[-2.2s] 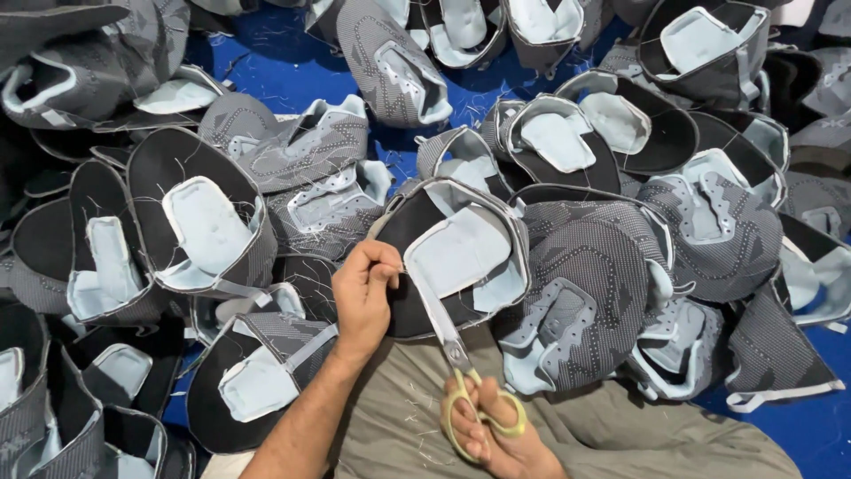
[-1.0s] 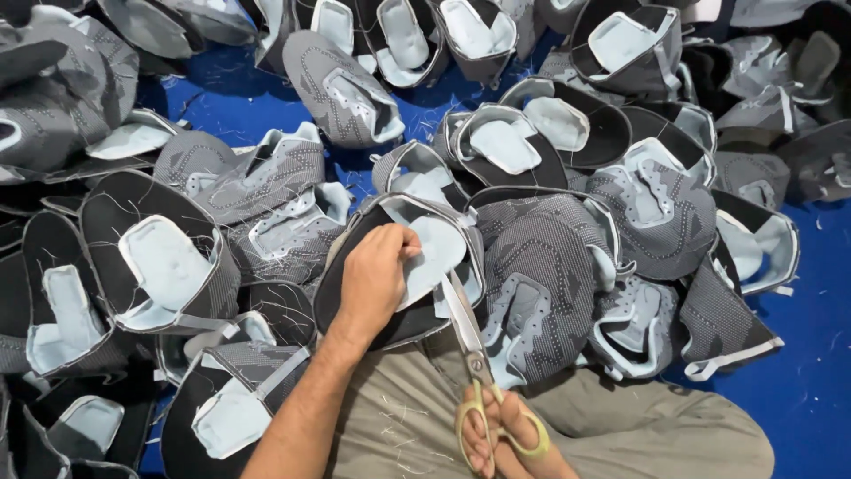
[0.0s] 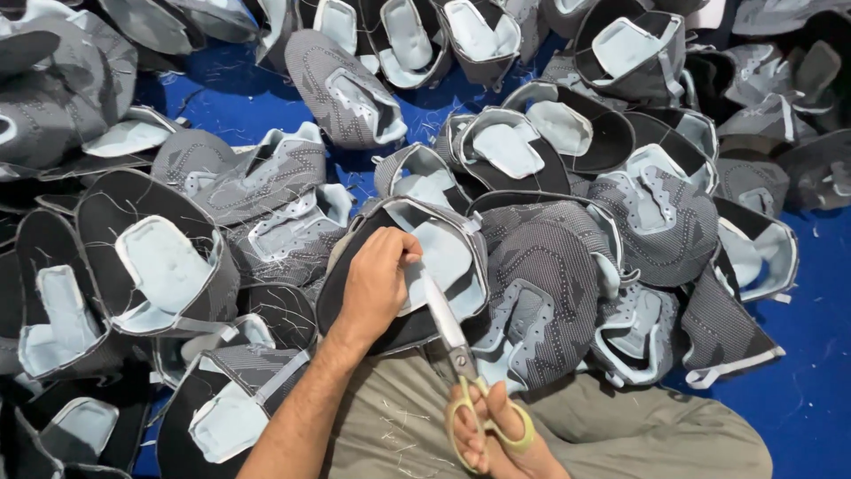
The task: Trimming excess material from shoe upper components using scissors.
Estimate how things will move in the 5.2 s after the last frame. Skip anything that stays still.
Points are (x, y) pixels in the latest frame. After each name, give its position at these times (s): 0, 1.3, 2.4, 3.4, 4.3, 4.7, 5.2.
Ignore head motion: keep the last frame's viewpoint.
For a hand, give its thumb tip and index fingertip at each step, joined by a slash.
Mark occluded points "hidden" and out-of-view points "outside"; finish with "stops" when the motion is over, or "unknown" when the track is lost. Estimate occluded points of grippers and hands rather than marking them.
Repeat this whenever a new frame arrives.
scissors with yellow handles: (463, 362) (446, 387) (466, 349) (504, 396) (437, 406) (413, 412) (433, 405)
gray knit shoe upper: (406, 273) (414, 271) (408, 276) (414, 271) (397, 280) (396, 274) (386, 280)
left hand: (404, 255)/(410, 252) (438, 268)/(434, 256) (436, 270)/(424, 262) (415, 259)/(414, 231) (349, 347)/(341, 317) (331, 328)/(330, 323) (343, 336)/(330, 328)
right hand: (502, 390)/(457, 407) (456, 412)/(450, 440) (482, 373)/(464, 396) (514, 445)/(497, 448) (470, 436)/(438, 456) (451, 438)/(441, 471) (447, 443)/(442, 459)

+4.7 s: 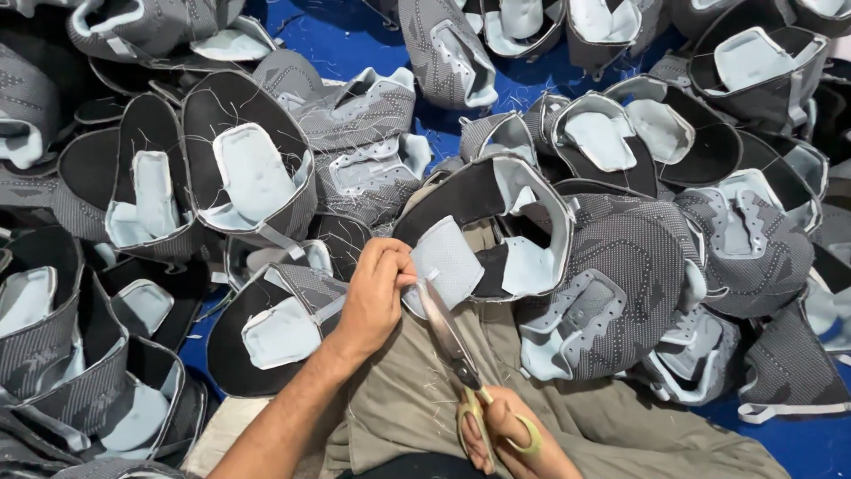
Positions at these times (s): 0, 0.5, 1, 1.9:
left hand: (402, 274)/(406, 268) (419, 283)/(412, 272) (430, 282)/(419, 277) (406, 281)/(401, 276)
right hand: (506, 405)/(480, 435) (492, 410)/(477, 425) (505, 412)/(483, 430) (496, 421)/(470, 445)

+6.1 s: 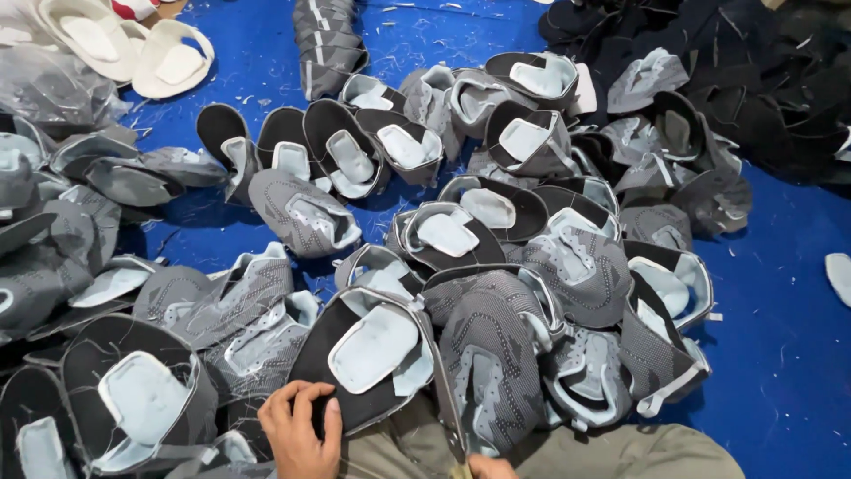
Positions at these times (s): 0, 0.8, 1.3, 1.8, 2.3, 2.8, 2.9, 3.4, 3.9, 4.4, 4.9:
scissors with yellow handles: (456, 442) (434, 442) (438, 446) (438, 449) (474, 426) (479, 425) (473, 420) (442, 428) (471, 426) (463, 420) (485, 427)
gray knit shoe upper: (366, 353) (351, 355) (355, 356) (355, 358) (361, 351) (350, 351) (349, 351) (374, 351) (337, 358) (352, 349) (94, 433)
left hand: (333, 403)/(327, 389) (296, 391)/(295, 380) (331, 383)/(342, 366) (337, 439)/(303, 387) (347, 366)/(286, 328) (364, 436)/(372, 412) (380, 433)/(374, 411) (351, 359)/(318, 343) (309, 399)/(269, 360) (332, 408)/(293, 362) (246, 434)/(181, 392)
right hand: (459, 477)/(457, 473) outside (433, 478)/outside outside (448, 462)/(459, 470) (457, 455)/(459, 462) (453, 458)/(457, 462) (419, 457)/(451, 442) (456, 451)/(473, 438) (461, 429)/(479, 436) (460, 452)/(469, 455)

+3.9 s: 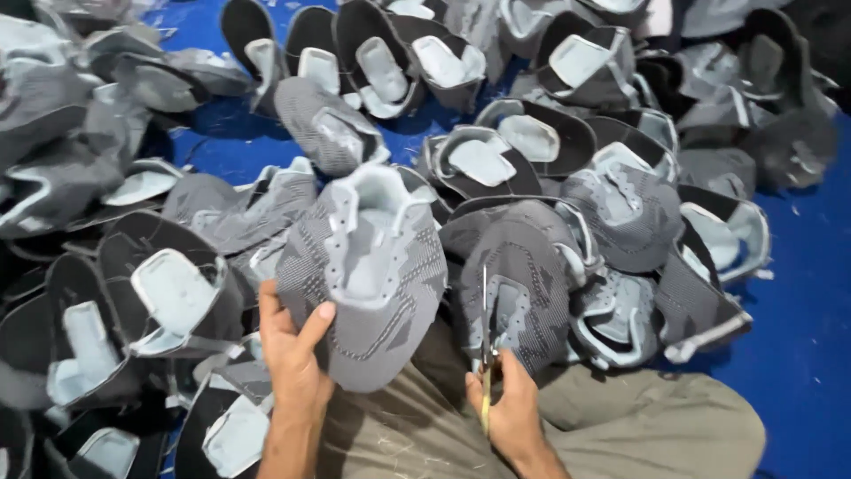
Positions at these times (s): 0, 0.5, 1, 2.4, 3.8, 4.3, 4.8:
scissors with yellow handles: (487, 357) (479, 350) (500, 360) (600, 368) (579, 328) (535, 399) (447, 361)
gray knit shoe upper: (362, 273) (377, 267) (134, 306) hidden hidden hidden hidden
gray knit shoe upper: hidden hidden hidden (604, 337) (358, 210) (321, 264) (326, 296)
left hand: (333, 308)/(296, 267) (355, 319)/(319, 273) (273, 328)/(213, 283) (552, 383)/(569, 365) (447, 264)/(425, 249) (391, 287)/(386, 270) (392, 285)/(380, 265)
right hand: (469, 377)/(487, 368) (476, 359)/(493, 367) (472, 380)/(481, 384) (565, 374)/(571, 372) (553, 332)/(560, 341) (506, 421)/(518, 420) (433, 397)/(447, 396)

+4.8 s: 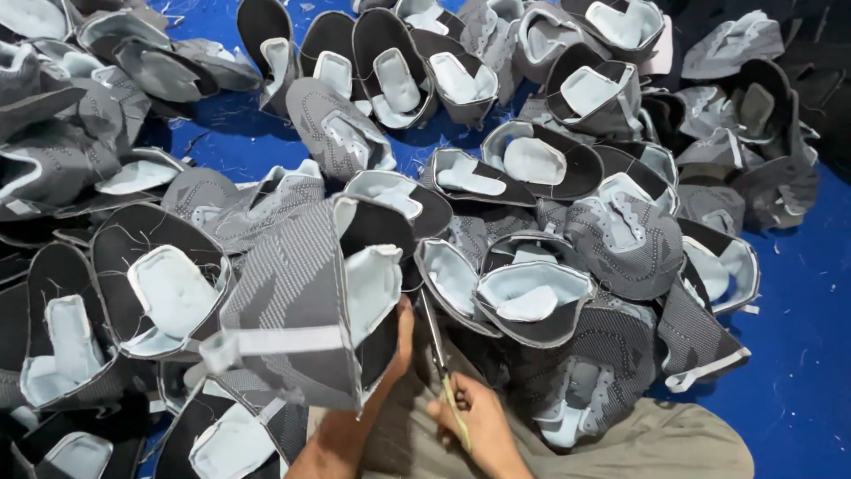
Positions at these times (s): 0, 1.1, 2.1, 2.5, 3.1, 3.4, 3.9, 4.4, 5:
scissors with yellow handles: (443, 373) (423, 392) (418, 395) (408, 381) (407, 385) (402, 390) (454, 402) (430, 404) (421, 386)
gray knit shoe upper: (326, 303) (360, 282) (374, 282) (371, 287) (371, 291) (381, 283) (357, 322) stops
left hand: (394, 295)/(383, 274) (321, 309)/(275, 270) (355, 302)/(350, 300) (340, 308)/(338, 304) (295, 301)/(293, 301) (380, 289)/(360, 254) (363, 306)/(358, 302) (372, 308)/(360, 301) (372, 308)/(360, 301)
right hand: (428, 409)/(442, 408) (417, 432)/(427, 439) (427, 435)/(432, 454) (442, 398)/(425, 441) (440, 404)/(424, 446) (422, 415)/(416, 445) (454, 444)/(454, 460) (428, 452)/(435, 466) (450, 403)/(436, 445)

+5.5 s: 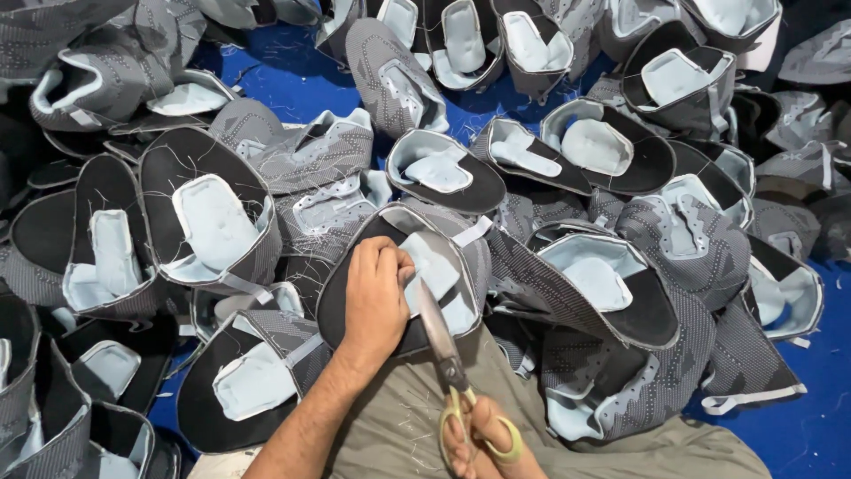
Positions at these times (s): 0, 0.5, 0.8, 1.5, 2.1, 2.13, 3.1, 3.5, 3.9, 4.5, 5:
scissors with yellow handles: (451, 373) (449, 387) (451, 383) (453, 371) (453, 397) (454, 395) (452, 387) (452, 383) (451, 410) (457, 407) (456, 405)
gray knit shoe upper: (410, 279) (409, 285) (422, 282) (420, 246) (420, 245) (419, 245) (420, 244) (421, 247) stops
left hand: (410, 270)/(402, 265) (295, 246)/(288, 240) (398, 278)/(389, 237) (369, 326)/(376, 285) (387, 302)/(381, 298) (387, 303)/(381, 298) (389, 308)/(380, 303) (389, 309)/(379, 304) (386, 307)/(376, 301) (385, 309)/(390, 291) (393, 312)/(387, 306)
right hand: (485, 406)/(461, 426) (467, 417)/(464, 447) (456, 417)/(464, 449) (445, 411)/(451, 432) (495, 436)/(464, 464) (495, 433)/(465, 462) (499, 419)/(467, 446) (494, 412)/(456, 431) (498, 453)/(468, 474) (507, 445)/(466, 464) (480, 458)/(465, 466)

